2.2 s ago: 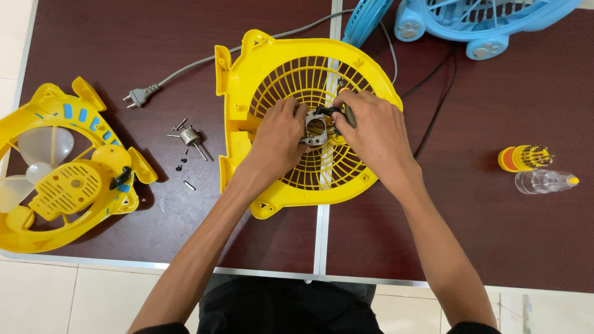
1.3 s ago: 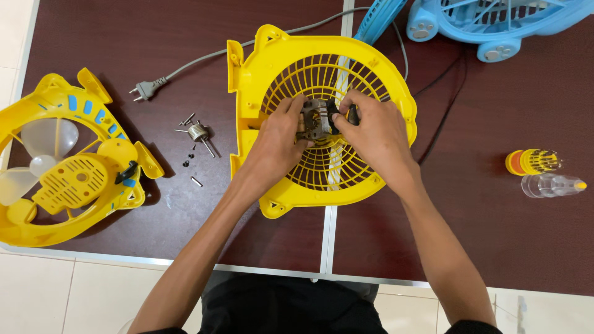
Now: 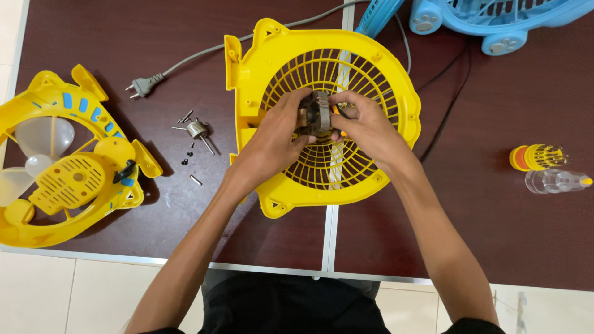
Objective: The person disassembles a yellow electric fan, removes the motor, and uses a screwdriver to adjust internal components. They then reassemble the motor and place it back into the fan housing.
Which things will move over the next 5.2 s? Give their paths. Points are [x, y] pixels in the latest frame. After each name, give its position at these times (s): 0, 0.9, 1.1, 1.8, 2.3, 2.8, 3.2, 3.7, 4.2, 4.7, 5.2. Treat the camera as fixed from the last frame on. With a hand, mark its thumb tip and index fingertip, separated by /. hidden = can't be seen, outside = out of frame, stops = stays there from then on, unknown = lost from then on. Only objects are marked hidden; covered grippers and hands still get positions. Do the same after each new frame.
black and orange screwdriver: [345, 112] [342, 110] [339, 108] [356, 107] [340, 109] [337, 109] [340, 99] [335, 106] stops
left hand: [311, 140]/[310, 90] [307, 141]/[307, 94] [306, 142]/[304, 97] [305, 142]/[307, 97] [302, 145]/[305, 100] [303, 142]/[316, 94] [301, 144]/[312, 96] [312, 144]/[312, 98] [313, 142]/[307, 98] stops
right hand: [327, 117]/[323, 108] [326, 121]/[326, 108] [326, 115]/[326, 110] [334, 124]/[335, 104] [325, 118]/[330, 107] [326, 121]/[328, 107] [327, 111]/[322, 101] stops

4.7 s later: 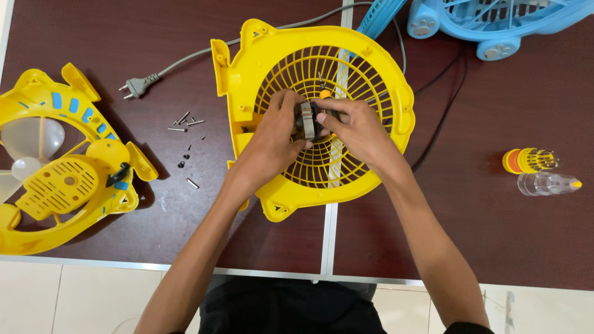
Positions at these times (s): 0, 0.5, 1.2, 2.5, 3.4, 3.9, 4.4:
black and orange screwdriver: [328, 107] [328, 106] [325, 108] [329, 116] [338, 108] stops
left hand: [307, 146]/[301, 102] [306, 146]/[303, 105] [305, 147]/[304, 105] [313, 149]/[312, 109] [303, 139]/[305, 99] [306, 145]/[307, 118] [300, 145]/[302, 108]
right hand: [318, 118]/[311, 104] [318, 118]/[314, 106] [316, 119]/[311, 104] [313, 133]/[320, 102] [321, 120]/[325, 98] stops

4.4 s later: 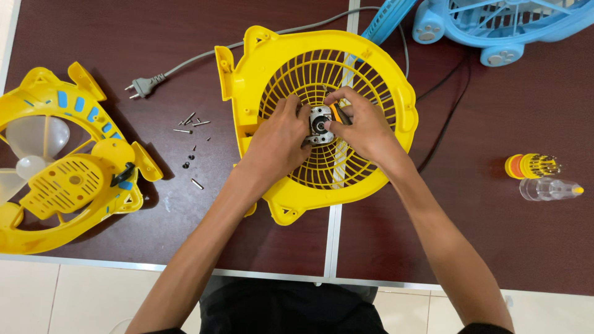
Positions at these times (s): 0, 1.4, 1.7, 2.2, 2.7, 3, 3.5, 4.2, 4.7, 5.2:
left hand: [304, 149]/[306, 112] [306, 150]/[309, 106] [311, 145]/[316, 99] [322, 140]/[313, 116] [321, 136]/[317, 109] [313, 144]/[311, 107] [303, 143]/[306, 112] [301, 143]/[306, 113] [304, 144]/[311, 110] [302, 142]/[312, 102]
right hand: [327, 128]/[330, 105] [325, 122]/[331, 107] [325, 120]/[332, 107] [324, 106]/[325, 98] [322, 107]/[320, 98] [326, 118]/[324, 102] [325, 118]/[326, 98] [324, 117]/[325, 97] [327, 119]/[329, 104] [330, 115]/[326, 102]

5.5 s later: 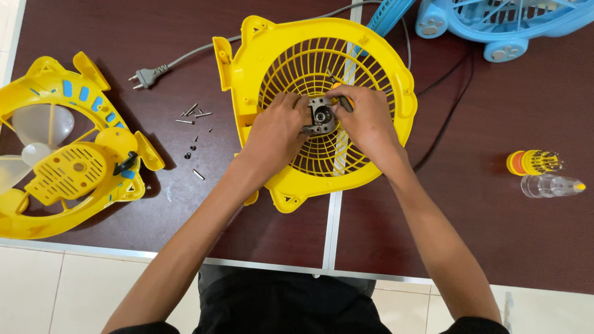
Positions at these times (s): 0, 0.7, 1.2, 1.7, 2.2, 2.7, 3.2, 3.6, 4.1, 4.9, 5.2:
yellow fan housing with round grille: [319, 108] [319, 107] [318, 109] [319, 109] [319, 122] stops
metal motor stator with coil: [319, 116] [320, 115] [320, 115] [320, 114] [288, 136] stops
black and orange screwdriver: [343, 99] [342, 106] [337, 104] [338, 102] [320, 94] [254, 83] [155, 129] [158, 134] [162, 139] [171, 144] [165, 133]
left hand: [303, 138]/[307, 97] [304, 141]/[305, 99] [307, 139]/[304, 98] [307, 141]/[305, 99] [273, 106]/[276, 87] [176, 120]/[172, 98] [125, 169]/[114, 150] [120, 181]/[115, 162] [133, 182]/[120, 171] [179, 179]/[174, 173] [176, 172]/[170, 165]
right hand: [333, 107]/[330, 94] [332, 133]/[330, 100] [330, 139]/[327, 94] [329, 140]/[326, 92] [308, 138]/[309, 83] [243, 110]/[248, 91] [153, 155]/[151, 140] [171, 167]/[167, 151] [182, 171]/[170, 155] [191, 160]/[180, 152] [183, 155]/[174, 142]

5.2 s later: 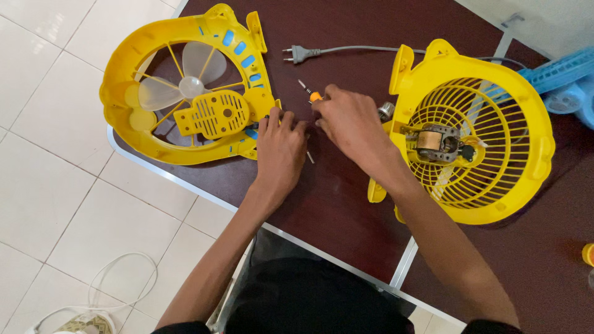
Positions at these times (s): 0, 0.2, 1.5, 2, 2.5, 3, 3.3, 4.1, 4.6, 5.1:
yellow fan housing with round grille: [469, 138] [469, 138] [464, 136] [456, 134] stops
black and orange screwdriver: [316, 98] [355, 79] [435, 75] [406, 77] [416, 79] [456, 93] [473, 101] [488, 113] [462, 111] [444, 103]
silver rotor with shaft: [385, 111] [383, 110] [373, 106] [340, 79] [376, 88] [427, 101] [453, 109] [478, 120] [458, 117] [440, 117]
small black spacer ring: hidden hidden [406, 92] [381, 91] [387, 95] [422, 107] [437, 117] [453, 126] hidden hidden
left hand: [306, 134]/[303, 127] [324, 127]/[323, 118] [372, 115]/[367, 100] [335, 92]/[327, 69] [363, 109]/[365, 75] [404, 120]/[413, 78] [425, 128]/[439, 96] [447, 136]/[460, 105] [431, 133]/[441, 100] [420, 134]/[430, 90]
right hand: [322, 123]/[318, 109] [344, 102]/[348, 91] [412, 98]/[420, 85] [384, 100]/[394, 85] [391, 103]/[402, 87] [430, 117]/[440, 101] [446, 125]/[458, 110] [460, 132]/[474, 120] [444, 131]/[453, 119] [413, 144]/[428, 104]

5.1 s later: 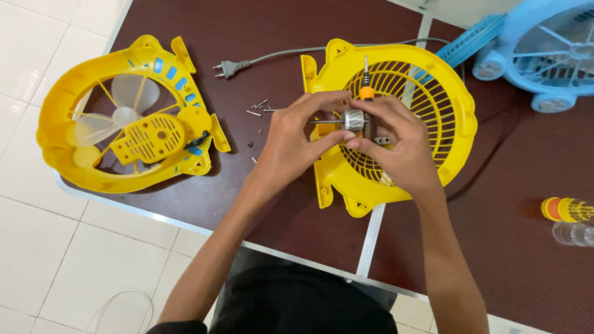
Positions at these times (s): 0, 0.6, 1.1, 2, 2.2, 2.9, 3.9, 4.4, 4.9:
black and orange screwdriver: [367, 101] [353, 102] [309, 122] [318, 121] [328, 119] [377, 117] [389, 117] stops
silver rotor with shaft: [354, 120] [338, 121] [295, 140] [303, 141] [313, 138] [361, 135] [378, 134] stops
small black spacer ring: [251, 144] hidden hidden hidden [266, 134] [322, 129] [336, 123] [336, 126] [342, 130]
left hand: [348, 136]/[346, 93] [292, 113]/[292, 98] [248, 155]/[246, 141] [254, 152]/[248, 148] [267, 140]/[258, 136] [320, 134]/[313, 127] [335, 131]/[335, 113] [335, 133]/[336, 120] [340, 138]/[339, 126]
right hand: [347, 145]/[353, 105] [334, 137]/[339, 110] [296, 159]/[297, 127] [302, 160]/[307, 127] [310, 158]/[316, 125] [352, 155]/[363, 122] [378, 145]/[379, 123] [370, 154]/[377, 129] [368, 151]/[376, 119]

